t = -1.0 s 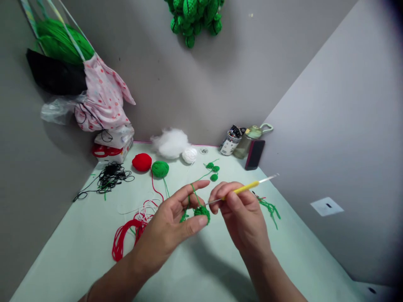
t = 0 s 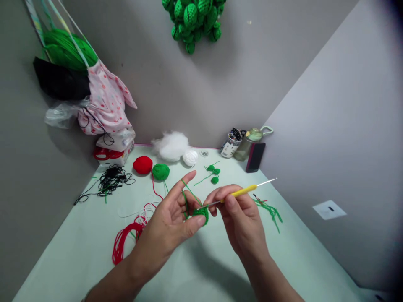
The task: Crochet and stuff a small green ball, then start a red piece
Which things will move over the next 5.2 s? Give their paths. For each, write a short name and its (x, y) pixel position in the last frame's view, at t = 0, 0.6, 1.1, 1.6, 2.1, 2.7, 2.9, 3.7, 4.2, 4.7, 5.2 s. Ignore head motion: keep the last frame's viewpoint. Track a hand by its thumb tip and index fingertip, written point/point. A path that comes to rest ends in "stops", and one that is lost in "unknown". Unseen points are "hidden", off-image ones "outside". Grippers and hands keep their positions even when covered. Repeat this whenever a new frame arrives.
yellow-handled crochet hook: (242, 192) (250, 197) (253, 253) (225, 272) (217, 260) (249, 198) (244, 200) (239, 203) (227, 196) (237, 201) (234, 200)
small green crochet ball in progress: (201, 215) (197, 212) (195, 209) (194, 205) (201, 209) (193, 219) (200, 220) (203, 218) (205, 216) (202, 211) (199, 215)
left hand: (206, 213)/(194, 171) (203, 212)/(197, 174) (200, 208)/(197, 178) (200, 203)/(195, 179) (203, 204)/(197, 179) (199, 216)/(200, 178) (204, 215)/(201, 177) (206, 210)/(206, 185) (209, 218)/(203, 178) (207, 207)/(194, 175) (209, 215)/(199, 187)
right hand: (227, 193)/(217, 201) (229, 201)/(219, 205) (215, 221)/(203, 222) (201, 220)/(194, 215) (199, 222)/(190, 218) (233, 198)/(224, 203) (223, 202)/(214, 207) (219, 201)/(210, 202) (215, 199)/(207, 203) (216, 199)/(209, 199) (219, 204)/(210, 208)

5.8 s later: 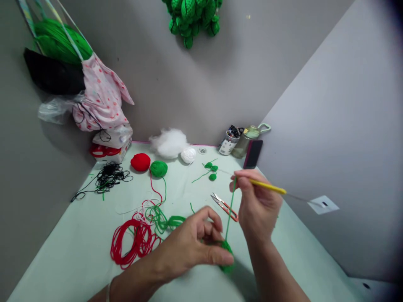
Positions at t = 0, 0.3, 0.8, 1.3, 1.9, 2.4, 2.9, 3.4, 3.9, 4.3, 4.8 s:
yellow-handled crochet hook: (266, 186) (269, 166) (233, 182) (203, 195) stops
small green crochet ball in progress: (226, 256) (205, 230) (201, 203) (217, 192) (205, 206) (193, 200) (196, 201) (201, 207) (203, 207) (206, 207) (199, 201)
left hand: (241, 263)/(219, 235) (215, 215)/(208, 218) (200, 195)/(199, 196) (216, 252)/(232, 246) (197, 207)/(200, 207) (189, 201)/(191, 196) (192, 203)/(196, 197) (194, 205)/(199, 205) (196, 206)/(199, 205) (202, 211)/(209, 201) (199, 204)/(200, 198)
right hand: (242, 175)/(236, 174) (256, 164)/(248, 168) (200, 212)/(199, 194) (216, 195)/(215, 188) (203, 207)/(198, 201) (199, 210)/(194, 215) (206, 206)/(210, 209) (201, 205)/(200, 205) (205, 203)/(200, 203) (205, 202)/(200, 205) (201, 204)/(201, 209)

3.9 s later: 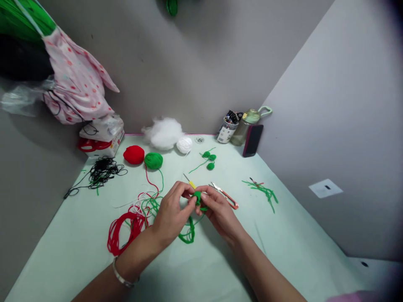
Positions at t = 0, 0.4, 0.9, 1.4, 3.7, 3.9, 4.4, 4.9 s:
small green crochet ball in progress: (197, 197) (201, 197) (194, 191) (191, 194) (187, 199) stops
small tuft of white stuffing: hidden hidden hidden hidden (130, 108) (134, 128) (171, 206) (155, 241)
left hand: (191, 197)/(194, 196) (198, 202)/(204, 191) (195, 195)/(195, 188) (193, 194)/(193, 190) (131, 113)/(136, 117) (136, 130)/(141, 134) (176, 177)/(185, 178) (172, 200)/(170, 200)
right hand: (199, 194)/(195, 194) (199, 193)/(196, 196) (196, 194)/(196, 200) (196, 204)/(192, 209) (153, 141)/(154, 135) (154, 129)/(152, 120) (175, 191)/(161, 172) (197, 197)/(191, 200)

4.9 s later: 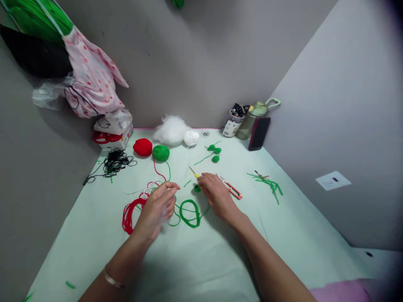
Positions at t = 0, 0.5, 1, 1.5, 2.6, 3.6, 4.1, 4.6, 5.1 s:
small green crochet ball in progress: (197, 188) (185, 231) (185, 223) (186, 209) (179, 195) (185, 202) (178, 206) (197, 175) (197, 155)
small tuft of white stuffing: (165, 220) (182, 211) (178, 211) (172, 219) (168, 199) (177, 210) (175, 201) (156, 175) (196, 175)
left hand: (180, 186)/(177, 186) (198, 211)/(195, 213) (195, 213)/(191, 216) (189, 202)/(186, 208) (182, 198)/(179, 193) (182, 206)/(185, 201) (176, 190)/(181, 183) (166, 171)/(162, 160) (197, 167)/(194, 159)
right hand: (202, 186)/(197, 188) (195, 198)/(191, 206) (212, 183)/(212, 192) (189, 212)/(185, 189) (202, 186)/(202, 190) (189, 198)/(192, 206) (181, 208)/(186, 223) (200, 171)/(199, 190) (200, 164)/(201, 174)

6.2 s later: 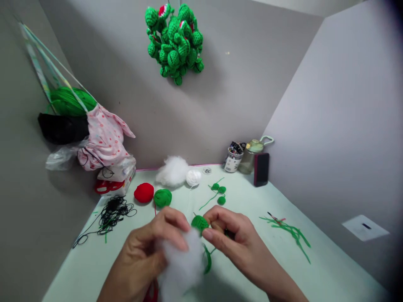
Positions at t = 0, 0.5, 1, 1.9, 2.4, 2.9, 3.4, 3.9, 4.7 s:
small green crochet ball in progress: (200, 224) (202, 238) (197, 216) (198, 211) (192, 219) (192, 220) (179, 264) (196, 256) (195, 218)
small tuft of white stuffing: (181, 263) (196, 224) (193, 243) (178, 226) (172, 231) (180, 236) (177, 229) (190, 234) (189, 235)
left hand: (181, 243)/(176, 247) (202, 240)/(204, 223) (196, 238)/(192, 224) (174, 226)/(185, 223) (190, 223)/(184, 227) (183, 227)/(187, 228) (179, 215)/(179, 207) (184, 232)/(197, 222) (186, 230)/(192, 222)
right hand: (201, 228)/(209, 239) (204, 231)/(216, 246) (205, 226)/(202, 238) (202, 212)/(203, 226) (196, 219)/(198, 234) (197, 227)/(198, 232) (192, 255)/(194, 264) (204, 249)/(212, 255) (201, 224)/(197, 231)

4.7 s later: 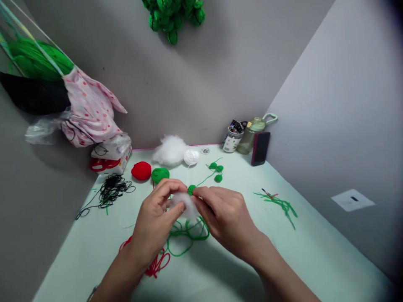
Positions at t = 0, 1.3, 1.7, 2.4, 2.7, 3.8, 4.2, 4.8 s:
small green crochet ball in progress: (191, 190) (182, 195) (193, 189) (190, 197) (197, 189) (192, 196) (182, 194) (194, 188)
small tuft of white stuffing: (184, 206) (174, 207) (182, 205) (159, 198) (189, 201) (182, 208) (173, 204) (181, 209)
left hand: (182, 202)/(187, 194) (182, 192)/(174, 191) (189, 194)/(187, 192) (163, 193)/(163, 182) (189, 206)/(199, 183) (178, 210)/(187, 206) (181, 205)/(183, 193) unknown
right hand: (196, 196)/(193, 203) (184, 216)/(185, 210) (196, 201)/(199, 207) (188, 210)/(202, 216) (190, 202)/(210, 214) (200, 210)/(202, 223) (184, 209)/(189, 221) (200, 204)/(206, 211)

